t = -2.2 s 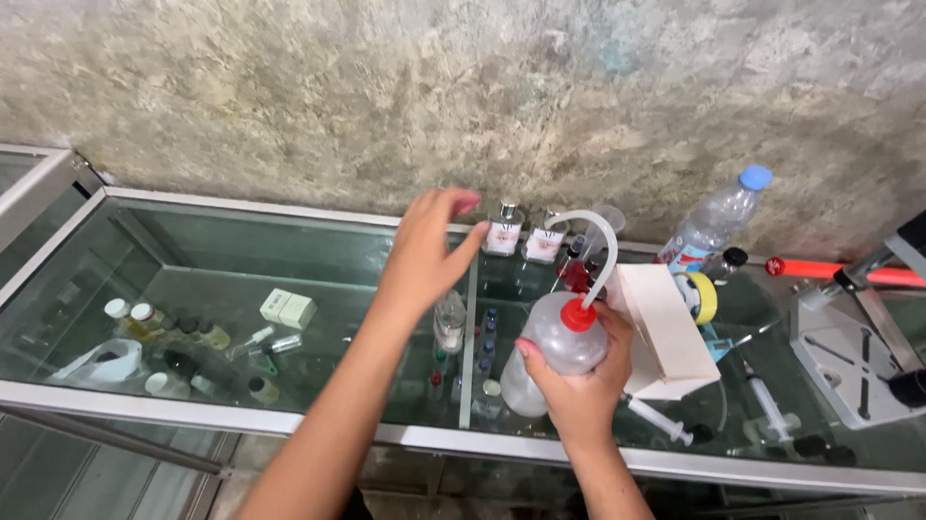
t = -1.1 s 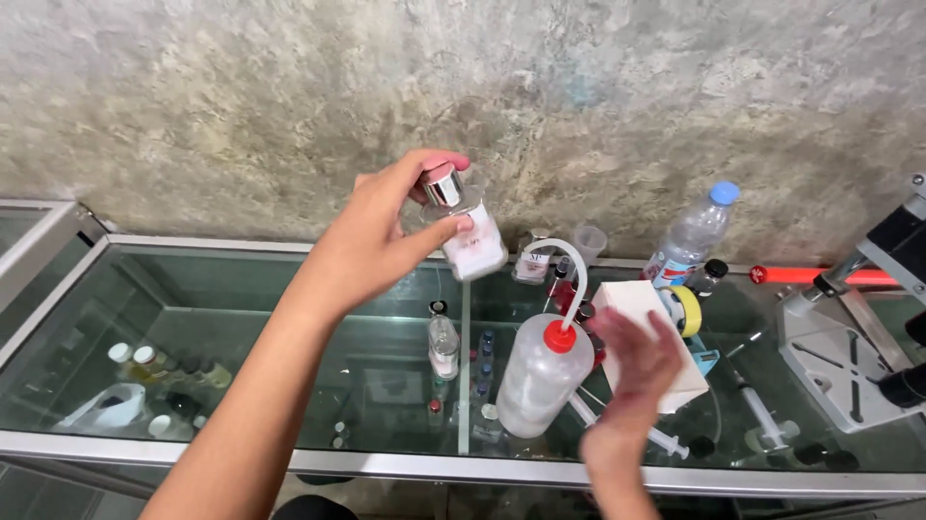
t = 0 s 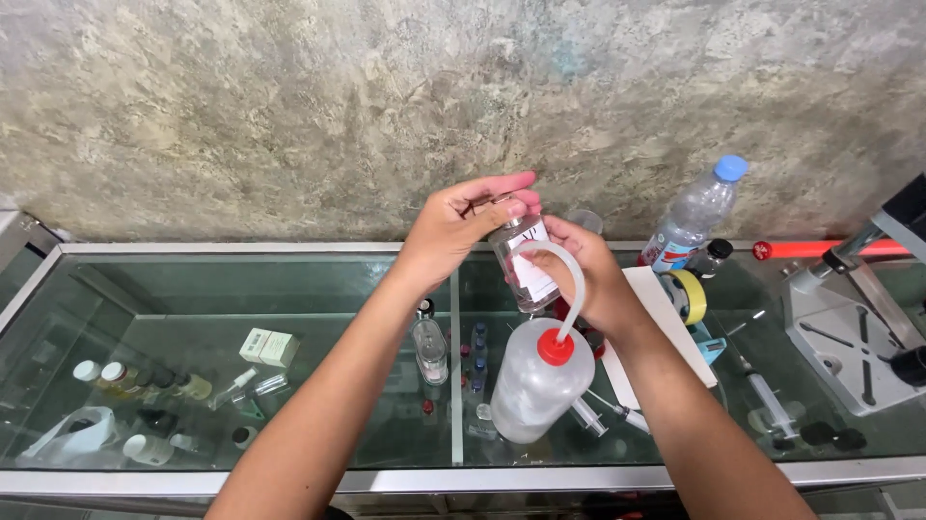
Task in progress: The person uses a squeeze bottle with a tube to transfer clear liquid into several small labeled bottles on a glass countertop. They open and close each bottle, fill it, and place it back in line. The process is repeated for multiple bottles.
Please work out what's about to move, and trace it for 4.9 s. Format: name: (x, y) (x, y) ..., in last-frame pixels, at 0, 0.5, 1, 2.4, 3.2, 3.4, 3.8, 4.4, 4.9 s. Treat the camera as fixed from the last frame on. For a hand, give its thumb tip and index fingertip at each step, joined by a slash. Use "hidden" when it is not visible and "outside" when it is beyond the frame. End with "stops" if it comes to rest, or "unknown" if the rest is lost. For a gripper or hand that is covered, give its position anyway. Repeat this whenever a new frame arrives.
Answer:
labeled glass perfume bottle: (528, 266) (525, 257) (513, 253) (526, 267) (512, 248) (506, 252) (424, 254) (466, 250) (461, 239)
silver spray pump cap: (511, 215) (511, 208) (470, 183) (434, 260) hidden hidden hidden hidden hidden
left hand: (531, 210)/(533, 179) (501, 202)/(534, 171) (499, 204)/(474, 185) (435, 278)/(432, 259) (500, 271)/(496, 229) (510, 278)/(504, 211) (447, 247)/(417, 206) (475, 268)/(481, 230) (473, 260)/(476, 228)
right hand: (519, 256)/(512, 232) (508, 253)/(514, 214) (502, 258)/(514, 221) (521, 271)/(535, 235) (509, 249)/(517, 210) (510, 267)/(515, 224) (520, 416)/(539, 302) (512, 375)/(525, 337) (507, 368)/(519, 330)

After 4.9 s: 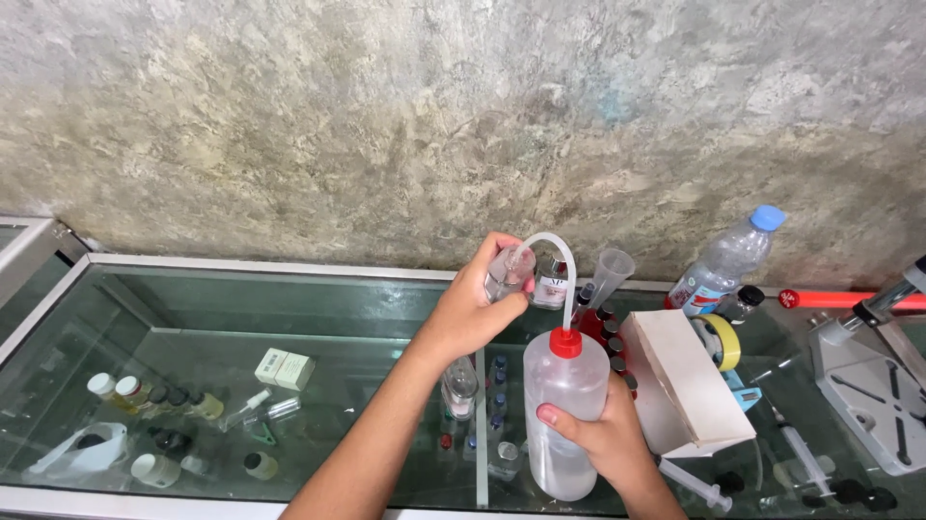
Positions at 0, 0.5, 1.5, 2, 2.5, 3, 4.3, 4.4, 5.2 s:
left hand: (520, 296)/(525, 265) (520, 283)/(528, 259) (467, 237)/(527, 258) (479, 245)/(519, 252) (471, 253)/(516, 251) stops
right hand: (542, 408)/(552, 368) (533, 391)/(555, 355) (532, 379)/(547, 353) (533, 378)/(547, 343) (532, 375)/(546, 346) (530, 370)/(546, 349) stops

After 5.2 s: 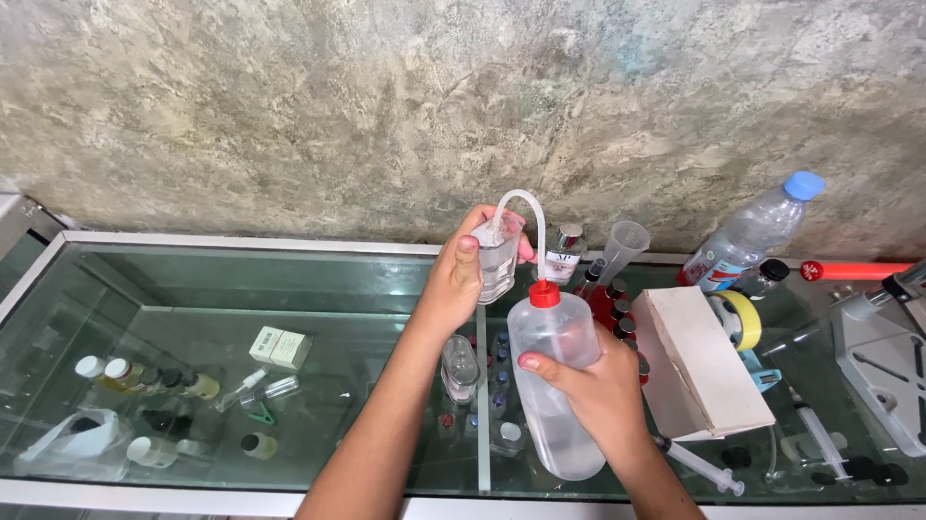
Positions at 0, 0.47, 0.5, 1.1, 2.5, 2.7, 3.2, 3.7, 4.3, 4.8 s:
squeeze bottle with red cap and tube: (557, 383) (558, 384) (558, 384) (557, 384) (563, 395) (564, 400) (571, 404) (573, 402) (578, 405) (583, 404)
labeled glass perfume bottle: (496, 259) (497, 259) (497, 259) (497, 260) (506, 265) (515, 274) (540, 303) (544, 317) (470, 263) (382, 252)
left hand: (465, 239)/(514, 236) (466, 239)/(515, 235) (465, 239)/(514, 236) (467, 241)/(518, 236) (477, 248)/(532, 233) (486, 255)/(542, 239) (522, 287)/(563, 271) (518, 298)/(578, 280) (517, 249)/(498, 229) (415, 241)/(399, 228)
right hand: (526, 359)/(546, 334) (529, 360)/(548, 331) (529, 360)/(548, 331) (529, 359)/(553, 323) (532, 369)/(558, 335) (532, 378)/(565, 347) (539, 392)/(578, 348) (540, 399)/(582, 346) (544, 417)/(598, 354) (621, 281)/(623, 262)

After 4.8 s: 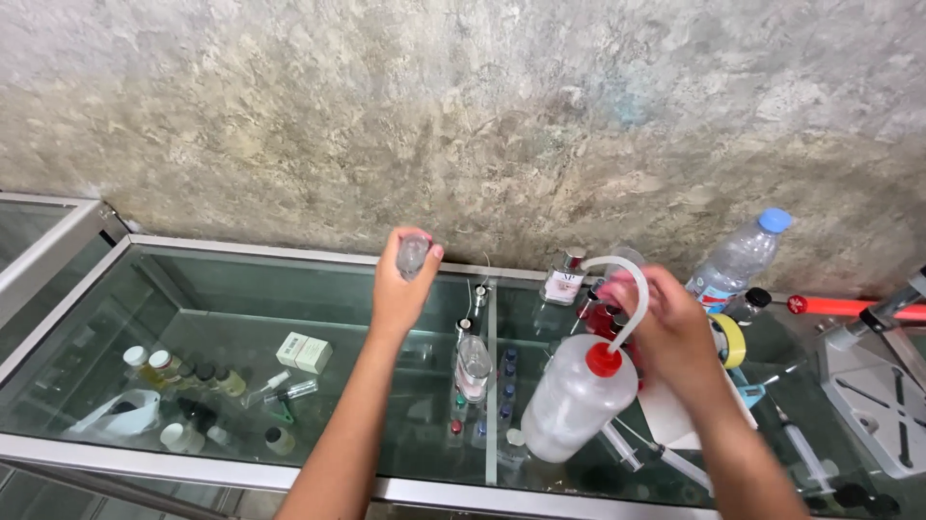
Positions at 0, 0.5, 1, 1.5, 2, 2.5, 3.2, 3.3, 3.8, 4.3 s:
labeled glass perfume bottle: (412, 257) (426, 271) (436, 272) (458, 276) (462, 277) (462, 277) (462, 277) (463, 280) (465, 283) (472, 286)
silver spray pump cap: (482, 293) (482, 293) (488, 282) (536, 244) (535, 249) (506, 246) (469, 253) (464, 255) (477, 260) (481, 266)
left hand: (441, 249)/(428, 239) (449, 284)/(424, 257) (461, 289)/(436, 257) (481, 294)/(454, 259) (484, 295)/(455, 259) (483, 295)/(457, 259) (486, 294)/(457, 256) (484, 295)/(456, 257) (490, 301)/(462, 260) (489, 309)/(467, 266)
right hand: (613, 288)/(615, 273) (500, 301)/(490, 286) (478, 301)/(490, 283) (532, 257)/(529, 241) (536, 263)/(538, 251) (510, 265)/(510, 244) (464, 264)/(462, 254) (469, 265)/(466, 260) (475, 270)/(472, 266) (477, 282)/(467, 265)

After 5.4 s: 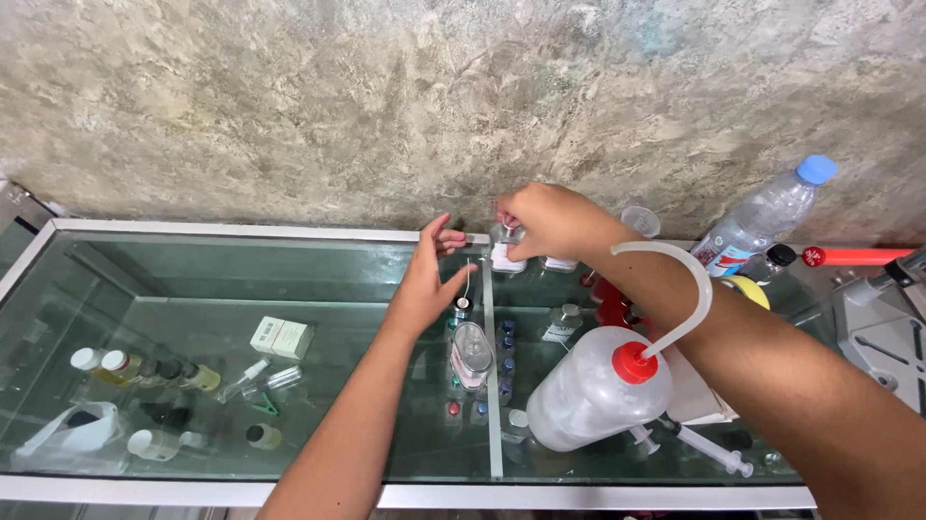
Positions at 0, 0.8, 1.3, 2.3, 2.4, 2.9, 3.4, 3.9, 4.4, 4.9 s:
labeled glass perfume bottle: (470, 355) (470, 355) (470, 355) (493, 308) (496, 305) (501, 280) (504, 285) (503, 286) (481, 259) (471, 257)
labeled glass perfume bottle: (560, 263) (560, 263) (560, 263) (560, 263) (560, 263) (560, 263) (560, 263) (560, 263) (560, 263) (567, 233)
silver spray pump cap: (509, 224) hidden hidden (530, 224) stops
silver spray pump cap: (463, 305) (464, 266) (507, 241) (576, 220) (571, 226) (513, 256) (517, 251) (520, 257) (489, 236) (472, 236)
left hand: (473, 267)/(446, 216) (471, 282)/(462, 270) (497, 290)/(468, 238) (509, 346)/(492, 298) (514, 341)/(496, 293) (521, 304)/(495, 272) (524, 305)/(500, 270) (518, 307)/(497, 272) (501, 274)/(470, 246) (498, 268)/(462, 241)
right hand: (513, 258)/(512, 229) (524, 258)/(508, 227) (521, 257)/(510, 221) (596, 234)/(574, 216) (587, 244)/(569, 224) (518, 255)/(495, 248) (508, 261)/(501, 239) (515, 275)/(534, 259) (579, 219)/(580, 186) (582, 233)/(590, 202)

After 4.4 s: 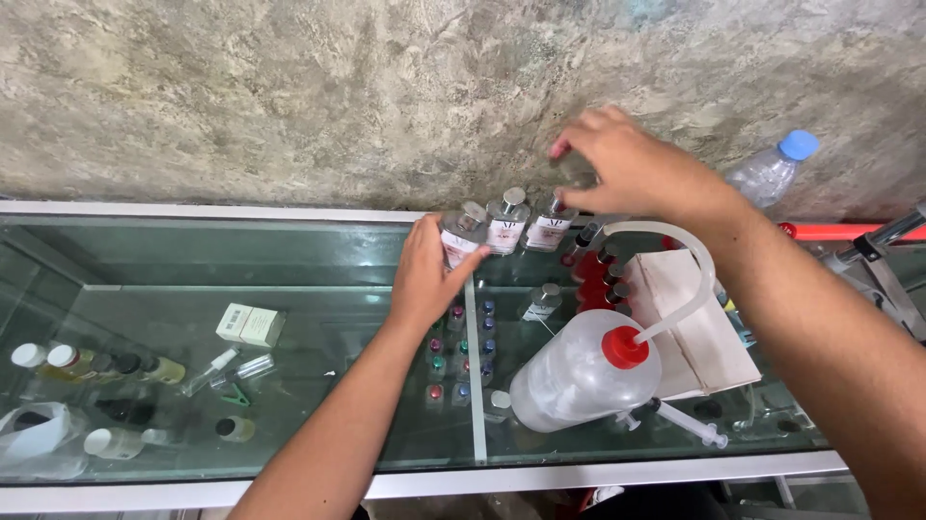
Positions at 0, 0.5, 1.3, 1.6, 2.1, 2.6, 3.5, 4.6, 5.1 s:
labeled glass perfume bottle: (548, 227) (552, 212) outside (780, 414) (849, 365) (862, 168) (595, 257) (534, 298) (509, 308)
silver spray pump cap: (560, 199) (574, 181) outside (808, 319) outside outside (401, 286) hidden (431, 330)
left hand: (484, 255)/(451, 226) (480, 248)/(442, 221) (402, 276)/(409, 225) outside outside/(915, 208) outside (412, 292)/(396, 264) (523, 338)/(496, 269) (510, 325)/(488, 280)
right hand: (565, 198)/(566, 162) (566, 212)/(574, 179) outside/(866, 291) (789, 333)/(710, 407) (826, 275)/(732, 298) (761, 144)/(787, 105) (582, 253)/(576, 203) (542, 303)/(530, 253) (537, 430)/(608, 339)

